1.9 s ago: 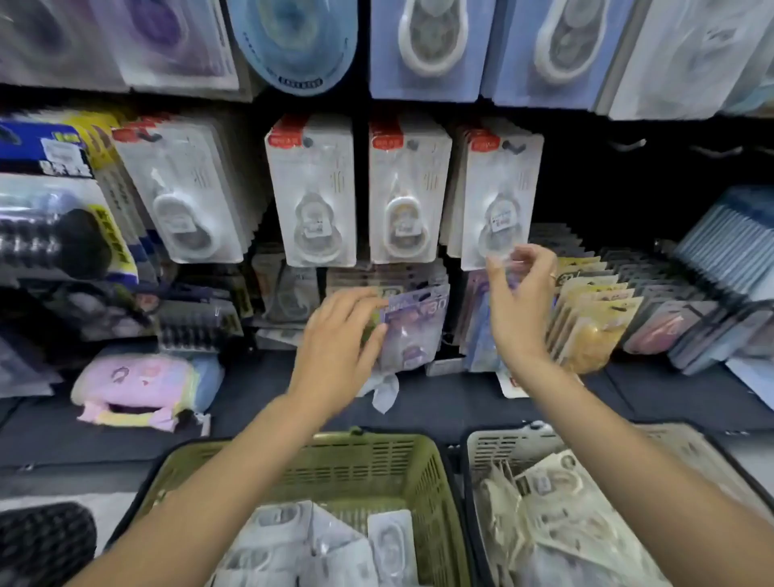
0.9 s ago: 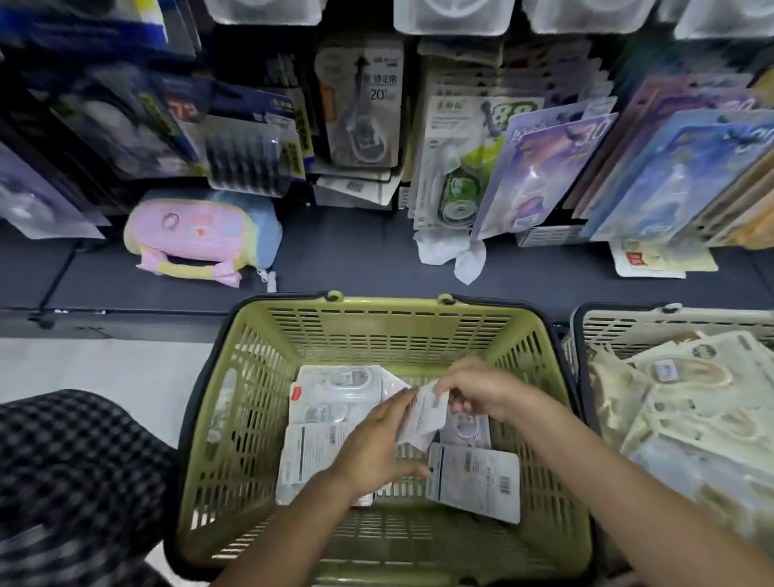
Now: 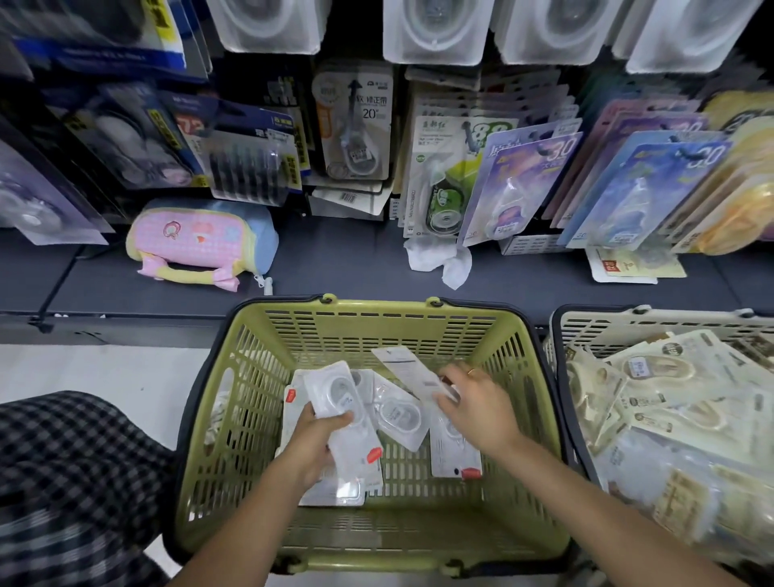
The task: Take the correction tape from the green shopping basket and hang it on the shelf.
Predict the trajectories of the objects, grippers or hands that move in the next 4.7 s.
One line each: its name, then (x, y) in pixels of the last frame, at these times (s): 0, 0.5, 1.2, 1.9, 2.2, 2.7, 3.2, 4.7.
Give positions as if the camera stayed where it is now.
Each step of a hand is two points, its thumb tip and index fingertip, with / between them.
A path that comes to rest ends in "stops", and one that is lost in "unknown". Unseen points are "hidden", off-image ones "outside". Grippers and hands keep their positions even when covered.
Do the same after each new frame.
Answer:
white correction tape pack with red label: (343, 420) (360, 417) (362, 438) (346, 452) (326, 456) (315, 440) (320, 461) (635, 66)
white correction tape pack with red label: (414, 373) (380, 396) (414, 407) (354, 436) (326, 439) hidden hidden hidden
white correction tape pack with red label: (455, 448) (455, 448) (455, 448) (452, 432) (454, 436) (334, 412) (298, 449) outside
white correction tape pack with red label: (300, 393) (300, 393) (300, 393) (300, 393) (300, 393) (316, 386) (325, 381) outside
left hand: (354, 415)/(344, 397) (316, 362)/(387, 369) (341, 374)/(375, 396) (362, 432)/(357, 419) (330, 439)/(334, 425) (295, 399)/(329, 404) (315, 431)/(314, 427) outside
right hand: (438, 390)/(437, 375) (383, 411)/(408, 374) (403, 399)/(418, 390) (413, 406)/(431, 373) (445, 427)/(441, 391) (347, 415)/(363, 419) (349, 373)/(364, 383) outside

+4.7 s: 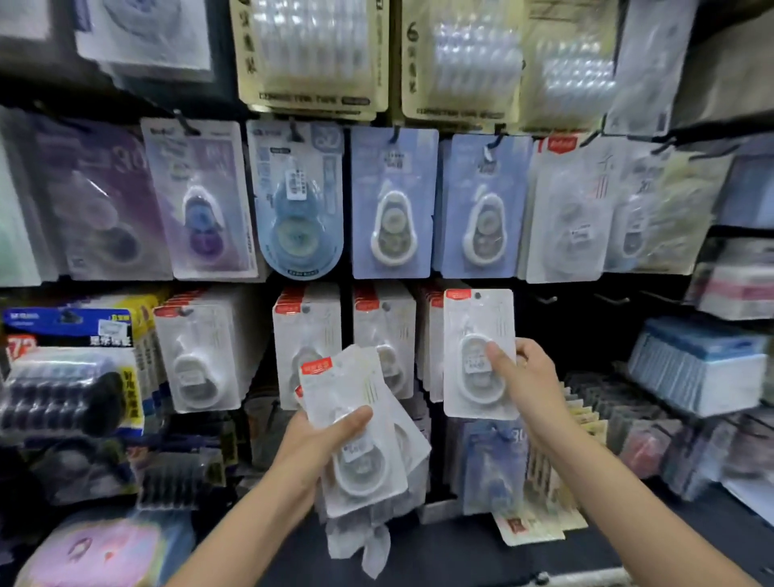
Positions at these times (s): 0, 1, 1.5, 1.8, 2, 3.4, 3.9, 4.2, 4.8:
white correction tape pack with red label: (393, 436) (418, 416) hidden hidden hidden (376, 387) (397, 381) (461, 361) (465, 355)
white correction tape pack with red label: hidden hidden (401, 391) (388, 393) (384, 387) (469, 357) (458, 338) hidden hidden
white correction tape pack with red label: (353, 433) (389, 398) (462, 367) (472, 365) (473, 364) hidden hidden hidden hidden
white correction tape pack with red label: (479, 353) (455, 338) hidden hidden hidden hidden hidden hidden hidden
left hand: (370, 418)/(366, 397) (409, 379)/(393, 362) (424, 371)/(413, 356) (398, 378)/(381, 357) (394, 372)/(376, 350) (381, 363)/(373, 353) (399, 353)/(391, 347) (399, 356)/(390, 347) (365, 385)/(352, 352)
right hand: (488, 340)/(494, 347) (455, 339)/(476, 344) (461, 361)/(475, 356) (479, 356)/(486, 349) (481, 353)/(488, 346) (475, 347)/(481, 355) (441, 352)/(454, 352) (463, 352)/(472, 350) (474, 348)/(483, 354)

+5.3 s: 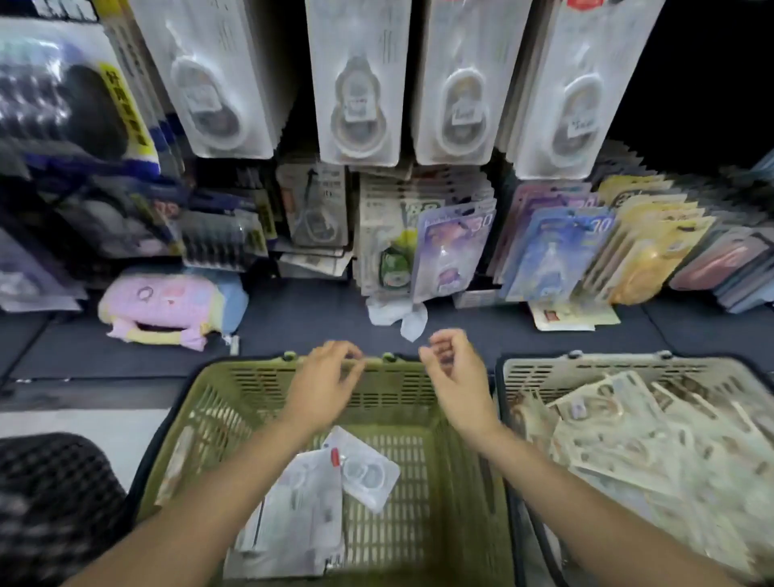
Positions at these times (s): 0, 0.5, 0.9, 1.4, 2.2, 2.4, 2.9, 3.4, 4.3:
white correction tape pack with red label: hidden hidden (285, 473) (258, 447) (258, 489) (247, 506) (265, 498) (257, 538) (260, 516)
white correction tape pack with red label: hidden (295, 482) (295, 482) (295, 482) (336, 478) (266, 502) (242, 481) (261, 474) (217, 466)
white correction tape pack with red label: hidden hidden (227, 500) (227, 500) (227, 500) (227, 500) (256, 525) (250, 462) (227, 449)
white correction tape pack with red label: hidden hidden hidden hidden (304, 484) (304, 484) (304, 484) (304, 484) (302, 465)
left hand: (361, 362)/(360, 355) (291, 549)/(291, 500) (281, 474)/(269, 454) (259, 454)/(247, 446) (263, 459)/(264, 458) (287, 479)/(282, 468) (264, 473)/(255, 456) (292, 465)/(295, 463) (265, 465)/(251, 447)
right hand: (422, 348)/(428, 343) (314, 515)/(337, 488) (322, 443)/(320, 454) (336, 474)/(336, 467) (353, 430)/(352, 436) (297, 450)/(298, 457) (301, 536)/(308, 525) (294, 439)/(296, 440) (334, 491)/(321, 472)

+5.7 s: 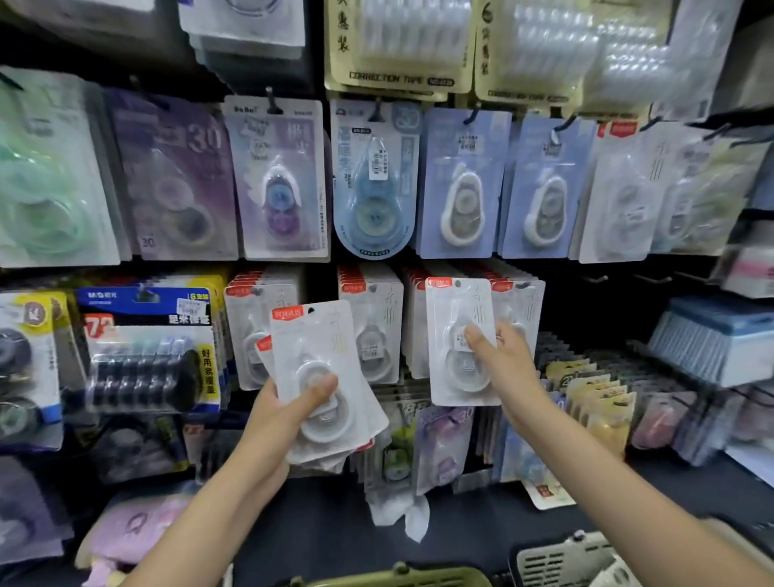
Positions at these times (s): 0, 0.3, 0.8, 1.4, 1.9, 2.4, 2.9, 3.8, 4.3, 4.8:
white correction tape pack with red label: (345, 450) (344, 457) (347, 463) hidden hidden hidden (233, 391) (336, 396) (459, 337) (452, 343)
white correction tape pack with red label: (317, 399) (320, 405) (328, 407) (307, 408) (266, 394) (275, 404) (356, 347) (372, 323) stops
white correction tape pack with red label: (319, 381) (320, 389) (322, 395) (368, 361) (367, 335) (360, 330) hidden hidden hidden hidden
white correction tape pack with red label: (461, 341) (457, 345) (434, 327) (417, 319) stops
left hand: (338, 381)/(330, 371) (337, 389)/(330, 377) (343, 393)/(335, 380) (308, 385)/(305, 369) (265, 373)/(261, 355) (278, 380)/(271, 364) (223, 365)/(222, 361) (332, 370)/(329, 358) (393, 376)/(380, 328) (430, 373)/(413, 342)
right hand: (467, 322)/(467, 327) (462, 325)/(464, 328) (443, 331)/(469, 334) (383, 345)/(392, 349) (380, 326)/(394, 331) (288, 382)/(308, 370) (367, 327)/(378, 321) (343, 368)/(354, 355) (466, 308)/(469, 313) (469, 325)/(458, 320)

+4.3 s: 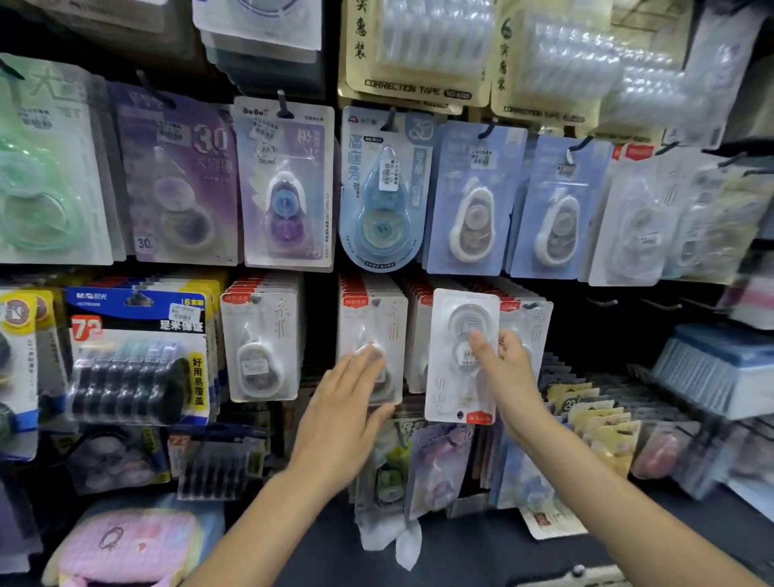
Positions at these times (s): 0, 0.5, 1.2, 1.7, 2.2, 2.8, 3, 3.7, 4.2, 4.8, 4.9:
white correction tape pack with red label: (463, 357) (457, 363) (467, 356) (461, 358) (445, 348) hidden hidden hidden hidden (444, 347) (444, 347)
left hand: (393, 396)/(382, 344) (433, 396)/(416, 360) (398, 398)/(385, 348) (395, 401)/(387, 353) (390, 422)/(385, 379) outside outside outside outside outside outside
right hand: (471, 327)/(474, 332) (475, 346)/(463, 339) (485, 351)/(485, 368) (486, 354)/(479, 371) (468, 375)/(458, 409) outside outside outside outside outside outside

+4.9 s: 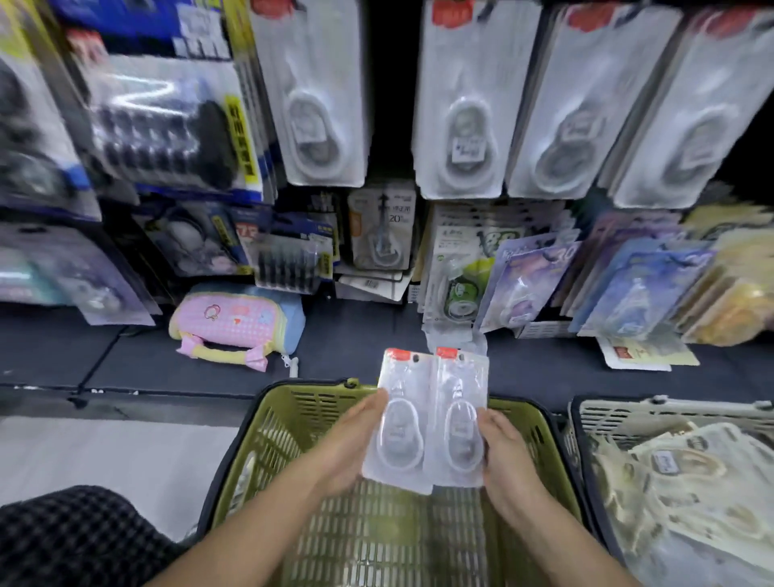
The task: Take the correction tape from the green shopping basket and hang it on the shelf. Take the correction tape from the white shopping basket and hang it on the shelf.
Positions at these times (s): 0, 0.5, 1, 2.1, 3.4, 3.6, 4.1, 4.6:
white correction tape pack with red label: (402, 420) (213, 172) (128, 84) (292, 97) (335, 135) stops
white correction tape pack with red label: (460, 418) (347, 151) (312, 110) hidden hidden hidden hidden hidden
cream correction tape pack: (689, 460) (689, 460) (689, 460) (689, 460) (689, 460) (690, 455) (686, 446) (729, 493)
left hand: (391, 398)/(401, 398) (230, 195)/(183, 138) (152, 99)/(75, 41) (250, 156)/(208, 91) (592, 483)/(586, 451) (657, 537)/(631, 476) (641, 543)/(598, 472) outside/(759, 468)
right hand: (470, 413)/(462, 418) (377, 132)/(373, 139) (341, 89)/(338, 89) (297, 65)/(321, 65) (711, 430)/(725, 438) (721, 461)/(739, 452) (736, 446)/(748, 454) outside

